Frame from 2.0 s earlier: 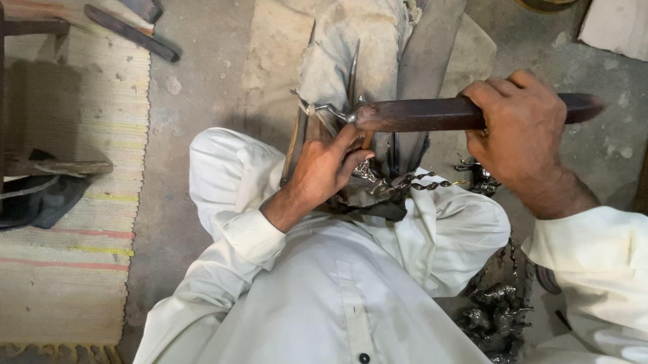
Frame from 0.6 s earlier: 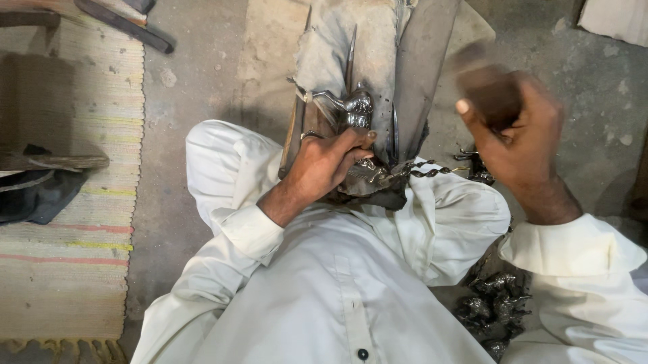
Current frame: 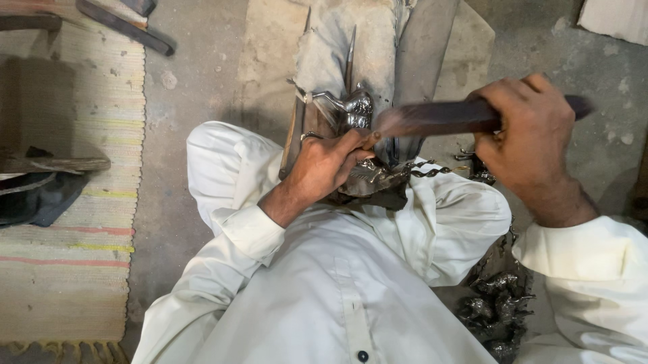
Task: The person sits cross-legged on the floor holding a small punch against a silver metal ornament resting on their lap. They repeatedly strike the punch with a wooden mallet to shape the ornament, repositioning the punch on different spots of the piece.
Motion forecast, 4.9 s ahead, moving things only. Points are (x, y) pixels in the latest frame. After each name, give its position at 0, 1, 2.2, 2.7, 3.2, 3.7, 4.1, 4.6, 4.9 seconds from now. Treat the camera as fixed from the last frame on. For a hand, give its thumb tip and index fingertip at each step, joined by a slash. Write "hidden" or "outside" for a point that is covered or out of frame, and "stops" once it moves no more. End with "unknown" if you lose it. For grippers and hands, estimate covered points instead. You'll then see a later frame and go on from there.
dark wooden mallet stick: (482, 114) (506, 114) (464, 205) (438, 201) (469, 210) (437, 198) (440, 194) (439, 194) (466, 203)
small orange-brown punch: (368, 144) (369, 145) (391, 160) (391, 162) (391, 163) (395, 151) (392, 156) stops
left hand: (369, 154)/(367, 136) (371, 156)/(366, 139) (374, 164)/(393, 151) (373, 162)/(392, 154) (373, 166)/(397, 156) (384, 165)/(399, 143) (377, 164)/(398, 145) (379, 163)/(398, 147) (375, 164)/(403, 148)
right hand: (482, 125)/(478, 106) (493, 119)/(493, 106) (434, 215)/(452, 209) (429, 221)/(447, 207) (443, 217)/(462, 212) (423, 218)/(440, 206) (430, 212)/(454, 197) (433, 214)/(451, 197) (441, 208)/(462, 200)

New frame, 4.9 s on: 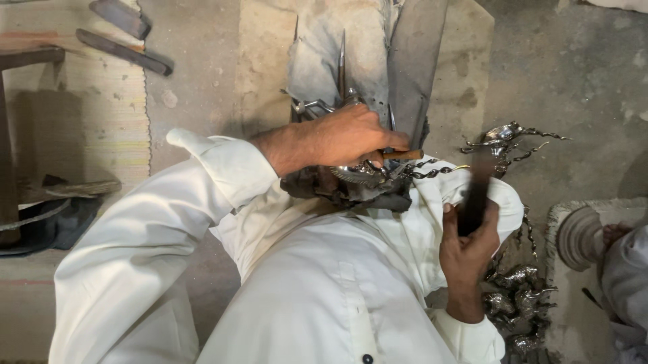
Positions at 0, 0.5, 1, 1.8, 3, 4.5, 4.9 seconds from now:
dark wooden mallet stick: (476, 197) (465, 186) (510, 180) (494, 148) (510, 70) (512, 48) (485, 42)
small orange-brown punch: (399, 156) (386, 121) (360, 103) (339, 95) (352, 123) stops
left hand: (378, 165)/(406, 147) (385, 139)/(399, 114) (360, 126)/(357, 99) (351, 116)/(348, 92) (366, 133)/(348, 124) (368, 133)/(350, 118) (369, 133)/(350, 117)
right hand: (450, 203)/(471, 194) (444, 214)/(470, 200) (499, 188)/(486, 177) (484, 155)/(468, 155) (483, 87)/(474, 62) (487, 64)/(474, 40) (471, 68)/(462, 38)

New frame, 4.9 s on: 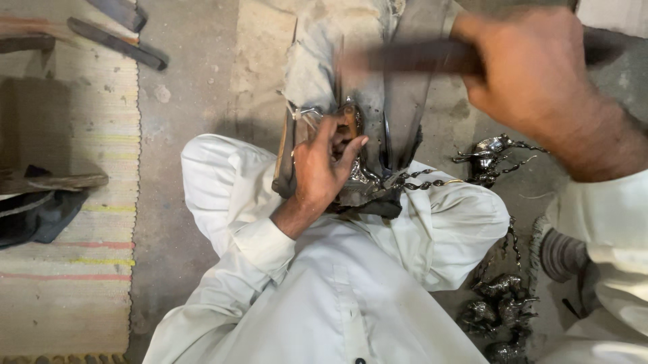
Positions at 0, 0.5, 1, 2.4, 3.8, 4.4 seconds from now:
dark wooden mallet stick: (481, 56) (501, 56) (471, 66) (467, 92) (478, 101) (471, 110)
small orange-brown punch: (351, 125) (355, 121) (340, 114) (363, 114) (366, 118) (368, 118)
left hand: (364, 138)/(346, 121) (367, 138)/(348, 121) (354, 127)/(339, 102) (365, 136)/(365, 98) (367, 138)/(373, 99) (364, 140)/(373, 103)
right hand: (466, 80)/(459, 50) (480, 76)/(467, 50) (469, 88)/(484, 71) (458, 107)/(461, 75) (469, 111)/(467, 93) (463, 123)/(463, 104)

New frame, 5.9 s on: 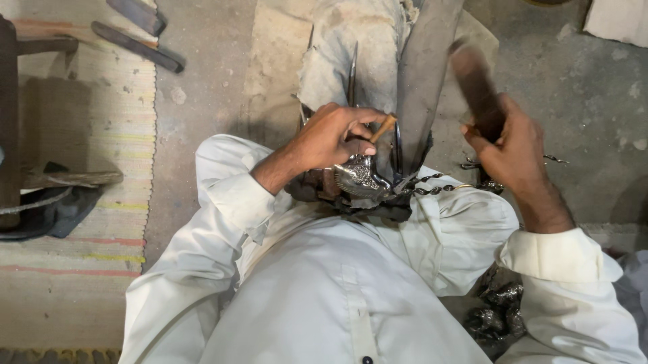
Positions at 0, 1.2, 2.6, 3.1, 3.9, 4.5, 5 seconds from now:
dark wooden mallet stick: (481, 96) (516, 90) (474, 141) (483, 147) (488, 133) (496, 152) (495, 145)
small orange-brown punch: (381, 130) (380, 134) (386, 128) (391, 134) stops
left hand: (369, 150)/(385, 115) (370, 154)/(385, 118) (376, 150)/(388, 122) (384, 158)/(393, 130) (381, 157)/(400, 129) stops
right hand: (464, 131)/(483, 119) (475, 126)/(495, 115) (455, 165)/(462, 149) (475, 160)/(480, 135) (486, 149)/(495, 136) (490, 160)/(494, 141) (495, 151)/(501, 139)

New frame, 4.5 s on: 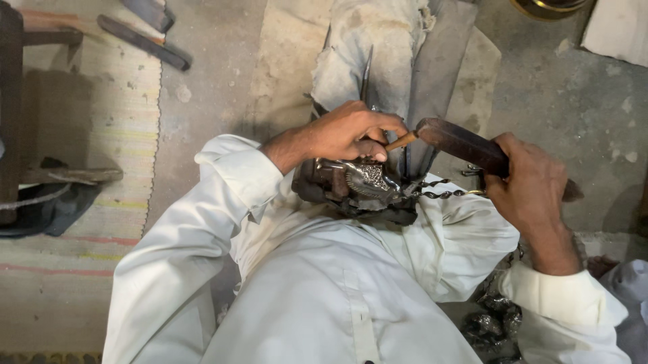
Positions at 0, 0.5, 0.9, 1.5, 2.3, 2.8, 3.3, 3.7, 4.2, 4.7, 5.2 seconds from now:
dark wooden mallet stick: (496, 160) (496, 153) (495, 155) (493, 165) (485, 150) (495, 145) (500, 124) (496, 133) (502, 148) (538, 148) (502, 166)
small orange-brown punch: (399, 143) (398, 143) (401, 144) (399, 144) (385, 132) (384, 136) (383, 134) (383, 134) (380, 124) (398, 149) (399, 151)
left hand: (385, 161)/(401, 137) (383, 162)/(403, 136) (386, 162)/(408, 136) (384, 161)/(413, 135) (381, 148)/(389, 119) (380, 147)/(385, 124) (379, 147)/(384, 122) (377, 147)/(385, 122) (378, 138)/(385, 109) (375, 150)/(403, 138) (381, 148)/(408, 139)
right hand: (491, 168)/(495, 149) (496, 159)/(502, 147) (494, 163)/(505, 151) (495, 176)/(501, 161) (479, 167)/(491, 150) (488, 152)/(490, 135) (494, 135)/(510, 123) (493, 145)/(501, 130) (493, 159)/(499, 138) (505, 156)/(525, 147) (505, 173)/(507, 157)

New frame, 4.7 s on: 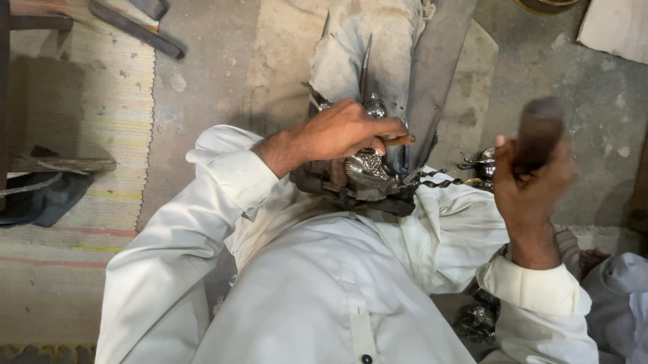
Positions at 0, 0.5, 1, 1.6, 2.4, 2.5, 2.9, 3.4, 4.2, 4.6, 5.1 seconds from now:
dark wooden mallet stick: (535, 142) (499, 160) (510, 152) (501, 130) (513, 125) (500, 148) (506, 152) (484, 141) (488, 138) (486, 130) (490, 136)
small orange-brown punch: (396, 142) (396, 143) (398, 141) (400, 129) (403, 132) (401, 133) (400, 133) (402, 118) (400, 122) stops
left hand: (373, 142)/(401, 131) (379, 141)/(406, 131) (369, 141)/(401, 132) (389, 145)/(408, 120) (389, 145)/(412, 122) (387, 148)/(410, 124) (386, 148)/(410, 125) (392, 140)/(403, 111) stops
right hand: (502, 149)/(522, 141) (501, 167)/(504, 150) (506, 165)/(514, 154) (484, 142)/(505, 136) (495, 147)/(512, 136) (497, 154)/(501, 141) (500, 158)/(505, 142) (475, 156)/(489, 141) (481, 149)/(485, 127) (482, 141)/(488, 128) (488, 148)/(495, 130)

